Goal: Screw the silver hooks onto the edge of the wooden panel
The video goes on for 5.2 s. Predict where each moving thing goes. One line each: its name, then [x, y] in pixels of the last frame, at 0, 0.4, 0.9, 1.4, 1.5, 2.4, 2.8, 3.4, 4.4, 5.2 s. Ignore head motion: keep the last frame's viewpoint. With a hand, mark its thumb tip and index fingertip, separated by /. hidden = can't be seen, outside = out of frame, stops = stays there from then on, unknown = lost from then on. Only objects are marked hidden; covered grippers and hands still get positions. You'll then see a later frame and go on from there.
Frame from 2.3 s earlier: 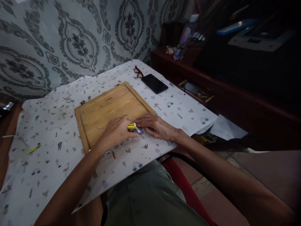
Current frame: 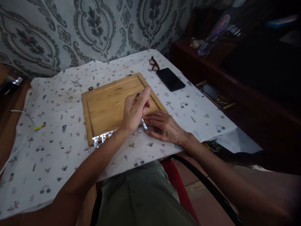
yellow and black screwdriver: [139, 104] [139, 104] [140, 106] [141, 107] [142, 109] [145, 110] hidden hidden hidden hidden
left hand: [147, 84]/[146, 107] [148, 83]/[146, 108] [154, 88]/[155, 99] [157, 80]/[153, 94] [161, 79]/[158, 93] [164, 74]/[161, 94] [159, 74]/[156, 90] [161, 80]/[157, 94] [155, 76]/[156, 90] [155, 74]/[158, 91]

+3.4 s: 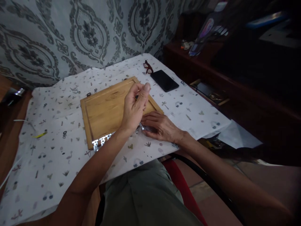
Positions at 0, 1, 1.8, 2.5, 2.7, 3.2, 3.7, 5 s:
left hand: [149, 84]/[148, 96] [144, 81]/[147, 93] [143, 79]/[150, 94] [139, 78]/[149, 95] [140, 78]/[149, 95] [135, 79]/[147, 94] [139, 80]/[146, 94] [146, 82]/[148, 96]

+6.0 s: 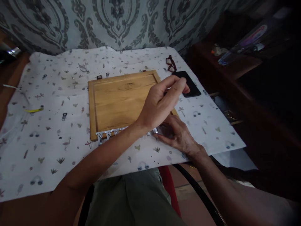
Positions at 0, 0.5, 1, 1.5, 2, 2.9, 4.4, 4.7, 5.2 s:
yellow and black screwdriver: hidden hidden hidden [185, 113] [169, 113] [192, 120] [197, 126] [201, 127] [171, 123]
left hand: [186, 77]/[185, 94] [192, 88]/[196, 89] [211, 93]/[205, 93] [205, 77]/[190, 93] [180, 107]/[169, 109] [221, 88]/[192, 102] [233, 93]/[200, 103] [241, 97]/[203, 111] [203, 83]/[183, 104]

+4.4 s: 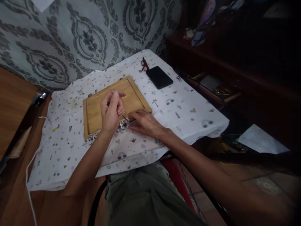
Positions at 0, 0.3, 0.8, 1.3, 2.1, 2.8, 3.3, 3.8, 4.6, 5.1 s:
yellow and black screwdriver: [119, 113] [118, 113] [109, 115] [110, 112] [113, 107] [109, 105] [108, 105] [110, 106] [109, 106] [113, 111]
left hand: [120, 89]/[125, 97] [118, 91]/[127, 102] [102, 89]/[117, 101] [108, 94]/[121, 105] [120, 97]/[128, 110] [118, 93]/[122, 108] [115, 93]/[122, 109] [117, 94]/[124, 108] [116, 93]/[123, 107] [118, 89]/[125, 100]
right hand: [128, 127]/[128, 120] [128, 126]/[128, 119] [127, 128]/[128, 118] [126, 126]/[127, 120] [128, 127]/[127, 119] [129, 126]/[126, 118] [128, 126]/[127, 119] [128, 127]/[123, 122] [126, 127]/[122, 121] unknown

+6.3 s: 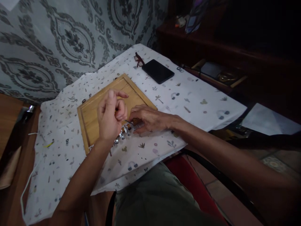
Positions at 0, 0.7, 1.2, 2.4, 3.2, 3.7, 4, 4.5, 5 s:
left hand: [113, 83]/[127, 99] [120, 88]/[127, 100] [120, 87]/[132, 101] [124, 83]/[132, 101] [137, 95]/[144, 108] [127, 87]/[134, 104] [116, 86]/[126, 102] [122, 88]/[129, 103] [123, 88]/[128, 102]

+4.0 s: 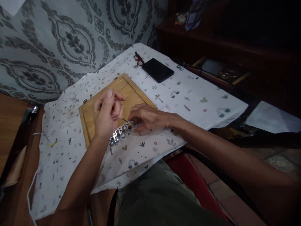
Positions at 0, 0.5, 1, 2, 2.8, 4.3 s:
left hand: [113, 86]/[123, 101] [120, 88]/[127, 103] [120, 88]/[126, 101] [119, 86]/[126, 100] [115, 87]/[121, 102] [113, 83]/[124, 102]

